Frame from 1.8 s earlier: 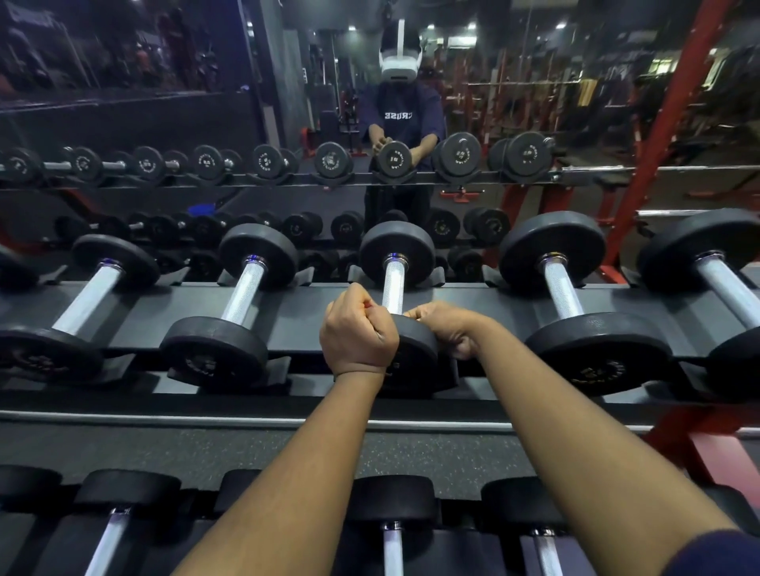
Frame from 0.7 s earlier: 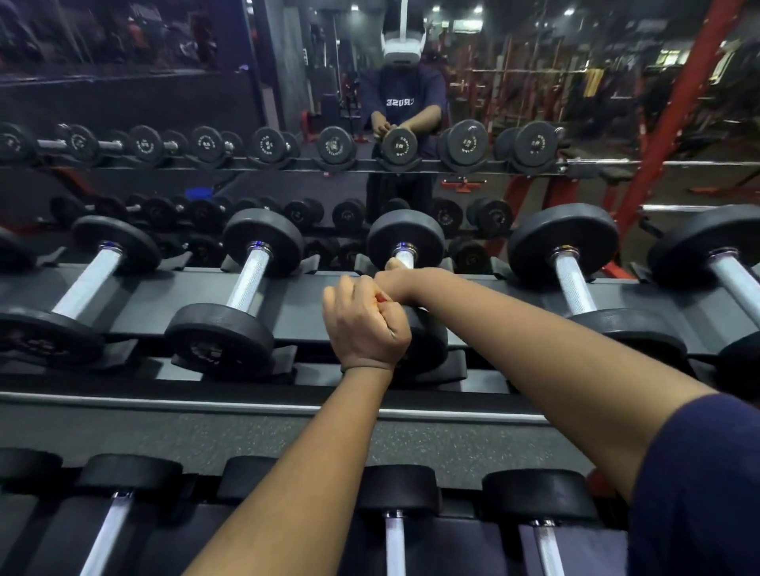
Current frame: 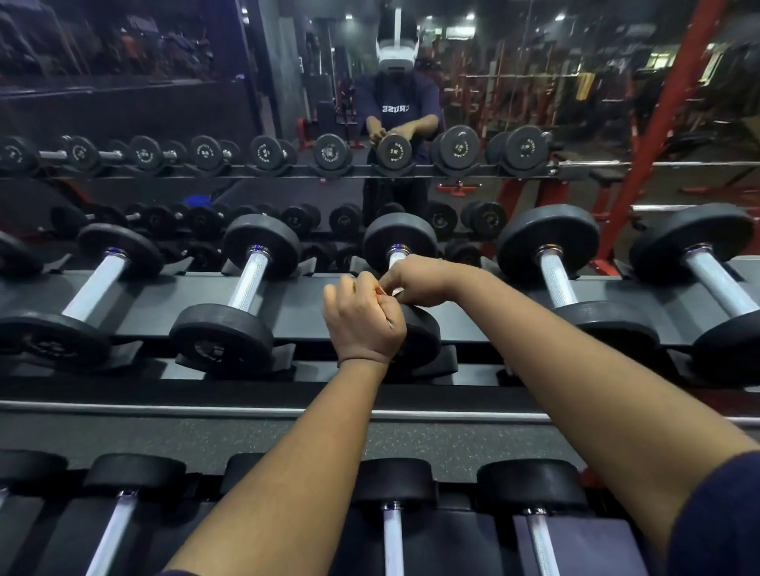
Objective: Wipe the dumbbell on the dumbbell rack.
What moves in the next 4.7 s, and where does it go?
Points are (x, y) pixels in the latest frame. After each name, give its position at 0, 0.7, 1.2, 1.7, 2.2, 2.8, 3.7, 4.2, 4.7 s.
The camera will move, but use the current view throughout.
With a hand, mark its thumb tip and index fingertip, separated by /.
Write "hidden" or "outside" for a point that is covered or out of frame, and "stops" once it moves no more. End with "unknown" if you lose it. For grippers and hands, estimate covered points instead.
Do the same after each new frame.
white wipe: hidden (454, 302) (519, 324) (605, 318) (650, 270) (562, 267) hidden hidden hidden
left hand: (375, 297)/(374, 302) (392, 295)/(395, 295) (444, 309)/(453, 308) (533, 291)/(538, 286) (597, 288)/(601, 291) (598, 284)/(607, 305) (588, 285)/(590, 304) (583, 284)/(583, 304) (581, 284)/(588, 308)
right hand: (395, 301)/(384, 312) (465, 295)/(455, 288) (530, 311)/(523, 302) (612, 305)/(603, 296) (670, 265)/(649, 260) (574, 269)/(566, 271) (568, 291)/(563, 291) (589, 281)/(591, 283) (561, 280)/(562, 291)

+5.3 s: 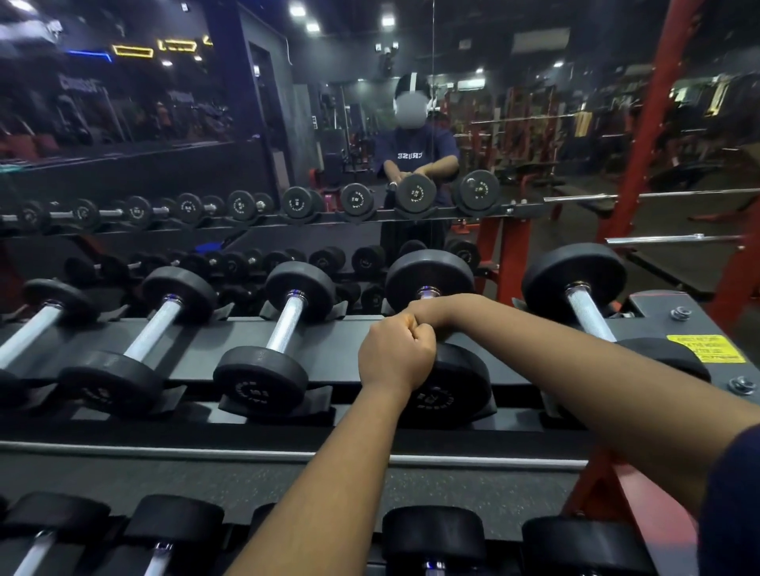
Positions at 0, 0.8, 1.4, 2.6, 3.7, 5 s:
right hand: (416, 330)/(413, 339) (439, 297)/(439, 308) (444, 303)/(443, 304) (448, 306)/(450, 303) (408, 308)/(409, 311) (447, 351)/(446, 356)

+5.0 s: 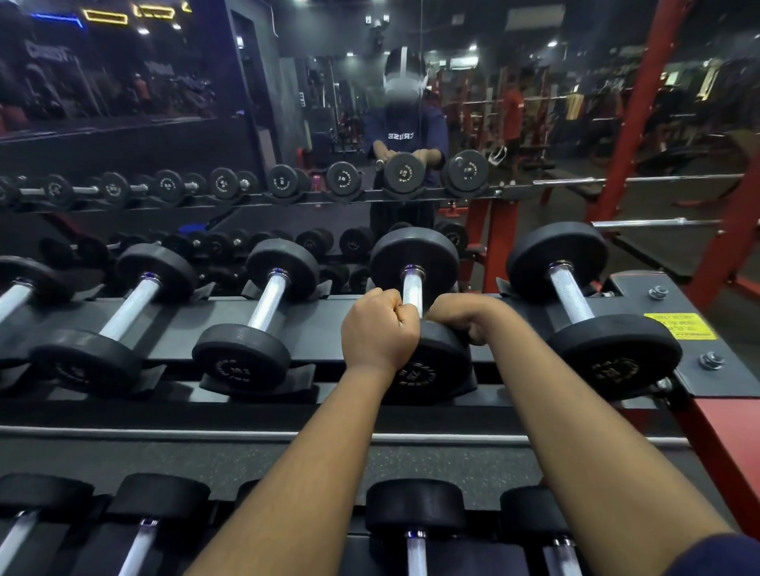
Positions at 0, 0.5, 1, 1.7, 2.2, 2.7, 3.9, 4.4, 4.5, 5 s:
white wipe: hidden hidden hidden hidden hidden (436, 313) (601, 336) (648, 290) (644, 285) (598, 302)
left hand: (401, 309)/(396, 325) (403, 308)/(398, 324) (396, 312)/(384, 287) (394, 311)/(388, 282) (397, 309)/(398, 291) (398, 304)/(408, 317) (537, 329)/(545, 322) (610, 309)/(611, 305) (602, 308)/(603, 304) (596, 304)/(598, 326)
right hand: (430, 328)/(428, 333) (436, 339)/(432, 338) (389, 311)/(389, 317) (431, 338)/(425, 338) (430, 347)/(427, 348) (435, 325)/(436, 322) (607, 345)/(616, 335) (664, 298)/(675, 282) (659, 290)/(669, 277) (606, 302)/(602, 307)

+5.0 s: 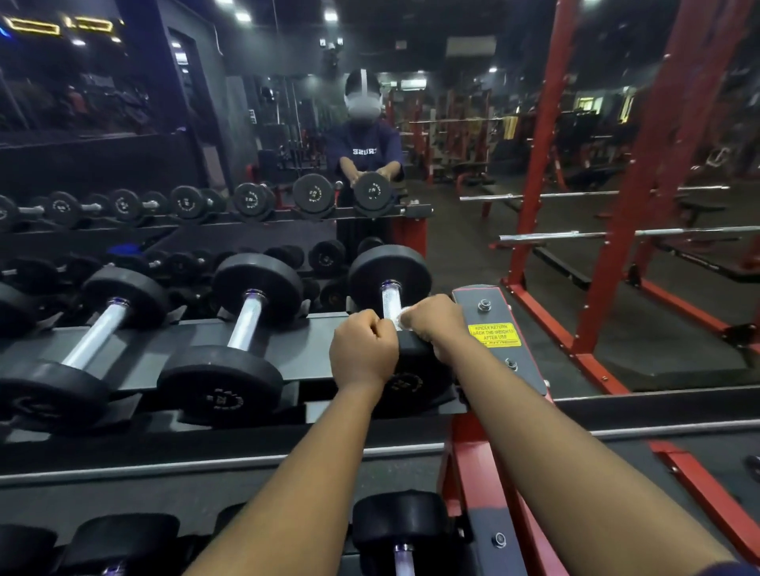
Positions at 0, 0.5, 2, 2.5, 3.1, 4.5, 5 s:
white wipe: (403, 318) (404, 313) hidden hidden (399, 290) hidden hidden
right hand: (406, 319)/(408, 323) (406, 312)/(401, 312) (375, 301)/(372, 298) (365, 286)/(360, 283) (405, 282)/(413, 287) (377, 295)/(370, 292) (389, 335)/(389, 342)

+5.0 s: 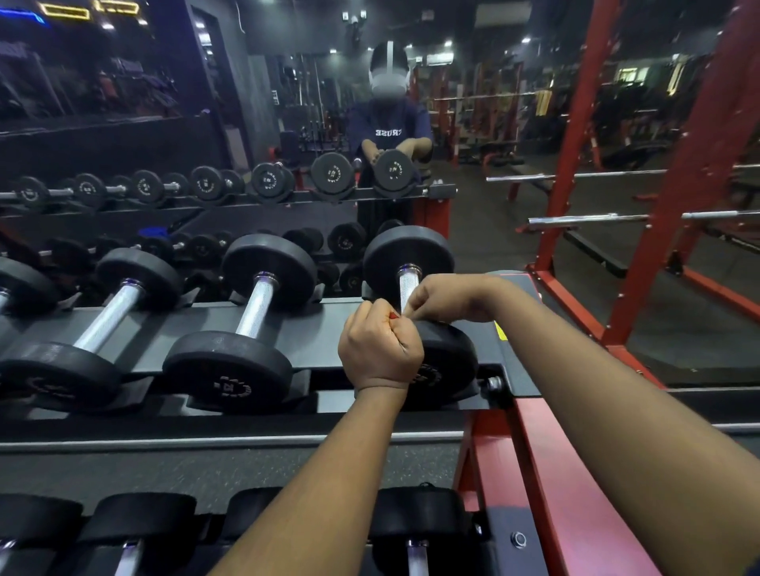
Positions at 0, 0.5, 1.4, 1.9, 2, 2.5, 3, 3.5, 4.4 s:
white wipe: hidden hidden hidden hidden hidden hidden hidden (431, 312) (407, 517)
left hand: (391, 320)/(395, 330) (390, 319)/(395, 331) (392, 321)/(396, 332) (390, 320)/(394, 331) (391, 320)/(395, 331) (395, 326)/(383, 303) (393, 325)/(386, 303) (398, 321)/(398, 339) (398, 510)/(402, 500)
right hand: (408, 326)/(408, 333) (418, 333)/(405, 336) (427, 347)/(424, 350) (439, 339)/(432, 333) (446, 333)/(436, 320) (377, 325)/(393, 335) (396, 327)/(386, 329) (442, 311)/(428, 305) (407, 515)/(392, 499)

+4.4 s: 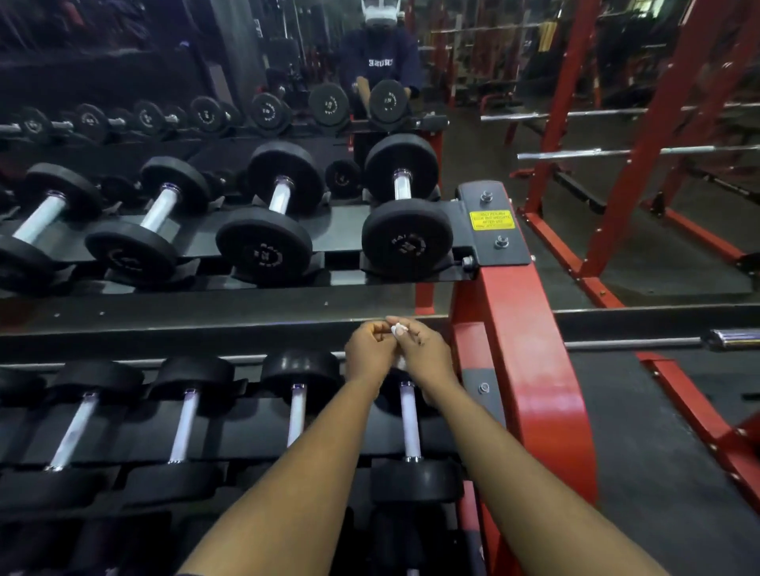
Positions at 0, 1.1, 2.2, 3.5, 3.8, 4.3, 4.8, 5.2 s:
white wipe: (399, 333) (427, 438) (408, 446) (420, 417) (405, 406) (397, 416) (399, 401) (410, 423)
left hand: (393, 335)/(396, 329) (389, 454)/(397, 467) (386, 454)/(395, 460) (385, 452)/(393, 458) (385, 452)/(393, 458) (371, 450)/(371, 452) (371, 447)/(374, 453) (373, 448)/(377, 454)
right hand: (399, 330)/(388, 322) (430, 441)/(432, 436) (414, 447)/(413, 449) (427, 423)/(420, 413) (413, 417)/(410, 410) (396, 428)/(394, 427) (410, 402)/(414, 398) (411, 426)/(402, 429)

